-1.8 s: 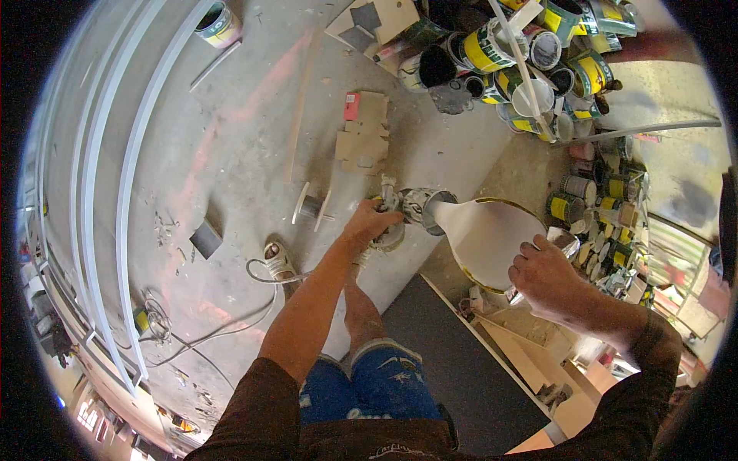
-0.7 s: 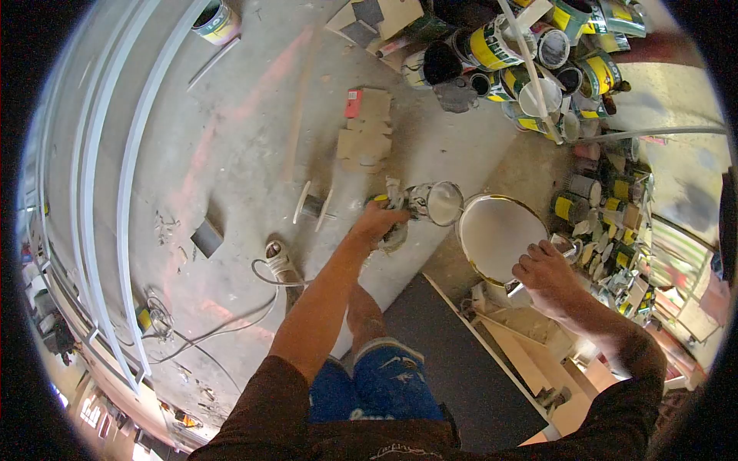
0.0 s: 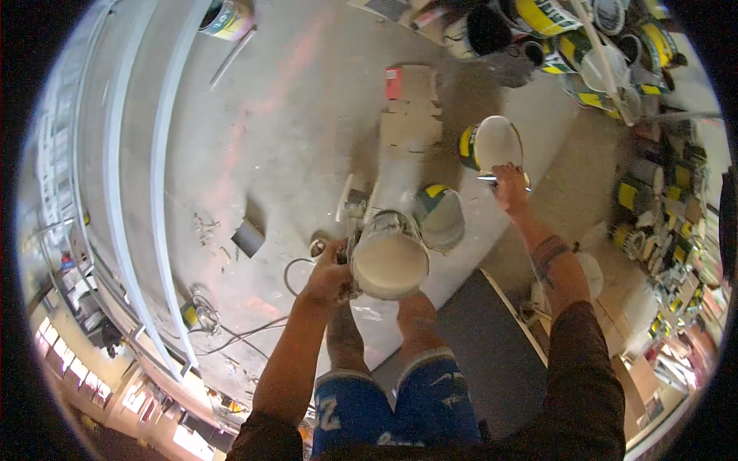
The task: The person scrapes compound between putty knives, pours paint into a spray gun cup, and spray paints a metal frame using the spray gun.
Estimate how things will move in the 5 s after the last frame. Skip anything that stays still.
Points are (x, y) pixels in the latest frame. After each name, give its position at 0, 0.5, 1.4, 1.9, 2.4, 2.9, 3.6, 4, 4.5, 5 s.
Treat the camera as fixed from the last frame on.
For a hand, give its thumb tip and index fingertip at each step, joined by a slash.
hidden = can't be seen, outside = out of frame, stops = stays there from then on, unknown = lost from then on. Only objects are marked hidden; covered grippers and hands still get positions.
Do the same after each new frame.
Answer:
paint spray gun with cup: (378, 256) (338, 292) (212, 422) outside hidden hidden hidden hidden hidden hidden
grey air hose: (287, 277) (287, 277) (287, 277) hidden hidden hidden hidden (443, 351) (444, 321) (468, 307)
left hand: (359, 259)/(360, 235) (317, 306)/(333, 267) (206, 430)/(214, 414) outside/(188, 459) unknown
right hand: (493, 183)/(494, 171) (468, 183)/(470, 162) outside unknown

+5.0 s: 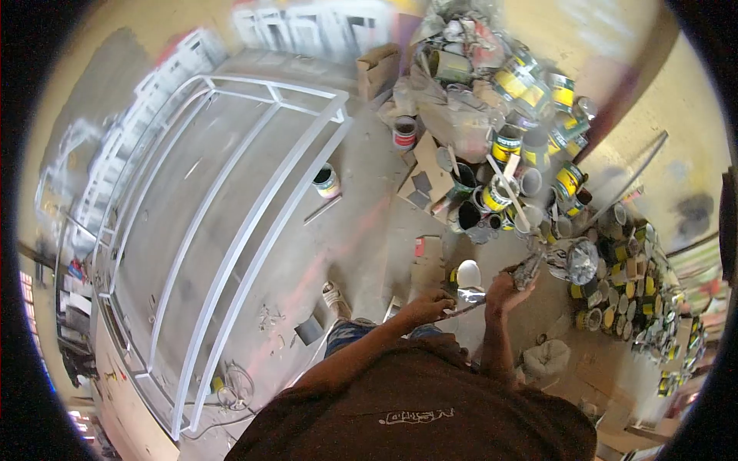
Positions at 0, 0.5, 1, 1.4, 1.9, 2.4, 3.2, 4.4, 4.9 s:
paint spray gun with cup: (551, 263) (499, 221) (413, 176) (351, 157) (314, 166) (327, 175) (324, 169) (323, 165) (320, 164)
round spray cup lid: (582, 262) (536, 218) (451, 166) (370, 156) (309, 172) (325, 175) (323, 168) (321, 164) (317, 162)
grey air hose: (459, 311) (415, 288) (336, 268) (287, 254) stops
left hand: (453, 301)/(454, 303) (360, 266)/(367, 259) (329, 200)/(332, 156) (324, 170)/(326, 147) (316, 164)/(317, 167) (321, 168)/(321, 174) (321, 163)/(321, 170) stops
right hand: (531, 273)/(526, 262) (473, 225)/(485, 213) (376, 188)/(400, 182) (316, 176)/(334, 164) (365, 168)/(366, 162) (339, 142)/(346, 143) (337, 140)/(344, 138) (343, 142)/(343, 146) (354, 121)/(356, 121)

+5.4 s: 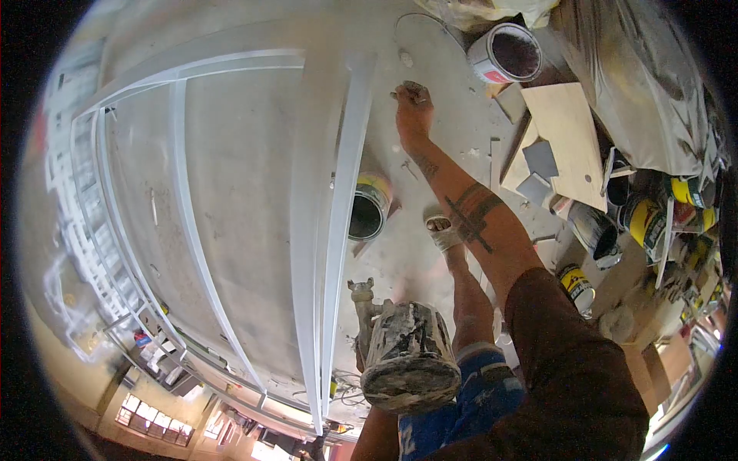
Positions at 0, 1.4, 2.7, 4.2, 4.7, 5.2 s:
paint spray gun with cup: (398, 346) (417, 459) hidden (653, 178) (447, 335) (362, 397)
round spray cup lid: (411, 383) outside hidden (683, 133) (440, 319) (350, 394)
grey air hose: (389, 397) (389, 397) (433, 401) (494, 442) outside outside
left hand: (382, 342)/(384, 322) (394, 452)/(373, 432) (386, 412)/(383, 409) outside/(449, 459) outside outside
right hand: (401, 85)/(403, 80) outside unknown

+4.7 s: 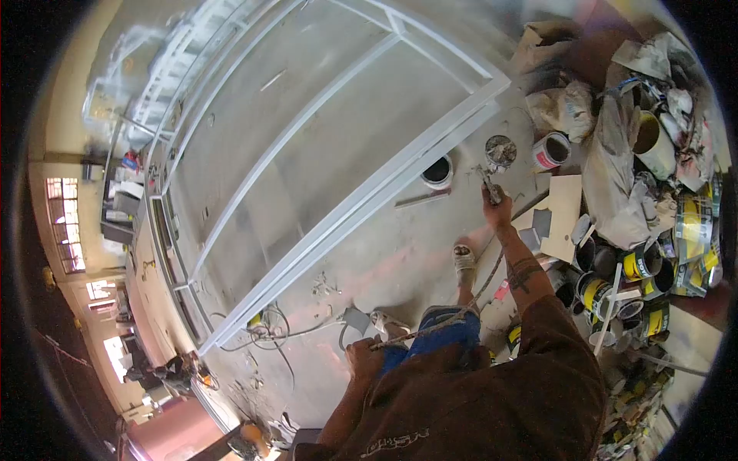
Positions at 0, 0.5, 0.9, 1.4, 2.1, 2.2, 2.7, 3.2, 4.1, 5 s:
paint spray gun with cup: (495, 168) (385, 232) (318, 293) (379, 235) (536, 99) (540, 88) (467, 126) (340, 213) (238, 305) (206, 336)
round spray cup lid: (500, 150) (388, 215) (314, 281) (382, 219) (543, 75) (549, 68) (468, 106) (332, 192) (229, 295) (198, 328)
grey air hose: (432, 327) (336, 371) (311, 395) (339, 377) (446, 309) (450, 300) (390, 335) (299, 391) (246, 423) (223, 423)
left hand: (379, 334)/(375, 344) (312, 369)/(316, 379) (295, 394)/(300, 404) (321, 372)/(322, 385) (413, 334)/(403, 325) (411, 332)/(401, 322) (352, 355)/(344, 357) (289, 404)/(286, 408) (255, 438)/(254, 443) (231, 435)/(231, 440)
right hand: (484, 184)/(487, 187) (382, 251)/(388, 253) (323, 307)/(327, 305) (375, 253)/(380, 254) (520, 108)/(530, 104) (525, 100)/(536, 103) (455, 149)/(467, 157) (336, 235)/(349, 231) (240, 318)/(253, 315) (208, 343)/(216, 341)

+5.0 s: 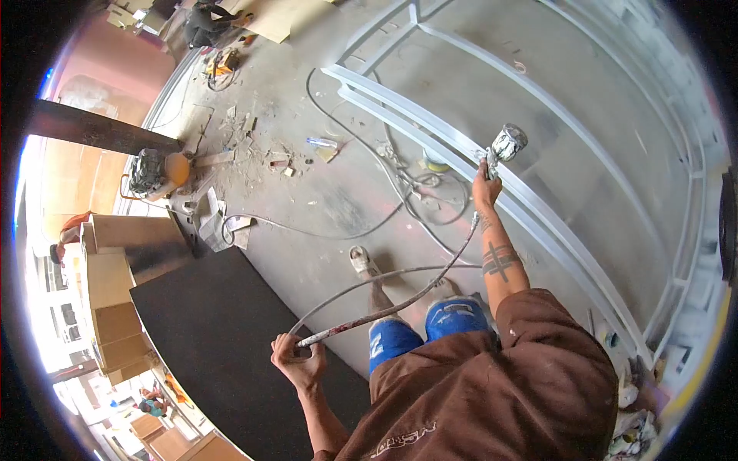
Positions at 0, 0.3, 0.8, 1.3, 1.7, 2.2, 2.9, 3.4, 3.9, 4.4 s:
paint spray gun with cup: (498, 152) (428, 107) (345, 60) (349, 54) (421, 98) (549, 212) (588, 313) (505, 227) (397, 126) (317, 87)
round spray cup lid: (514, 136) (440, 92) (354, 45) (359, 41) (435, 85) (569, 206) (603, 315) (522, 223) (408, 114) (321, 73)
grey air hose: (357, 323) (286, 273) (248, 232) (242, 228) (257, 243) (348, 297) (429, 344) (345, 300) (291, 260) (267, 247)
left hand: (314, 338)/(299, 347) (250, 274)/(244, 277) (220, 242)/(213, 246) (213, 237)/(207, 240) (222, 232)/(216, 238) (299, 268)/(292, 274) (389, 321)/(379, 334) (305, 291)/(299, 301) (263, 263)/(261, 270) (243, 261)/(241, 271)
right hand: (483, 157)/(482, 168) (407, 111)/(421, 124) (330, 65)/(345, 79) (333, 61)/(340, 71) (402, 104)/(405, 118) (530, 213)/(524, 218) (576, 306)/(570, 306) (485, 228)/(482, 235) (380, 134)/(384, 139) (305, 99)/(315, 101)

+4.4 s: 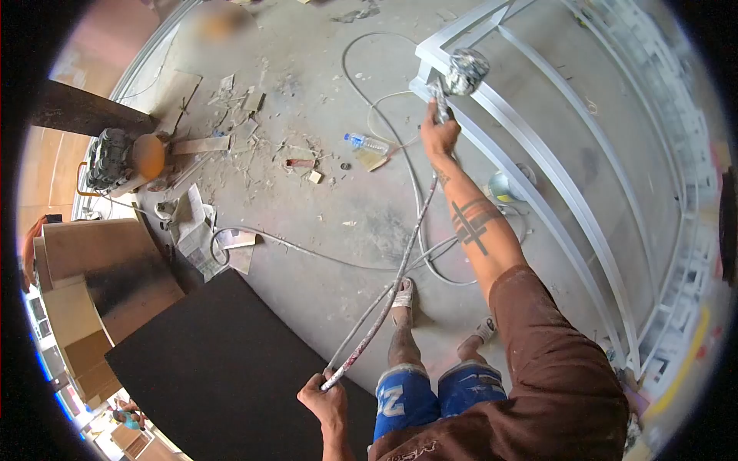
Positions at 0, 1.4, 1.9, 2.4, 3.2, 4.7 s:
paint spray gun with cup: (453, 84) (598, 306) hidden hidden outside (328, 92)
round spray cup lid: (468, 66) hidden hidden hidden outside (419, 41)
grey air hose: (363, 343) (487, 381) hidden hidden (127, 272) (117, 184)
left hand: (325, 369)/(329, 388) (459, 388)/(459, 382) unknown
right hand: (432, 98)/(438, 103) (581, 304)/(583, 306) unknown

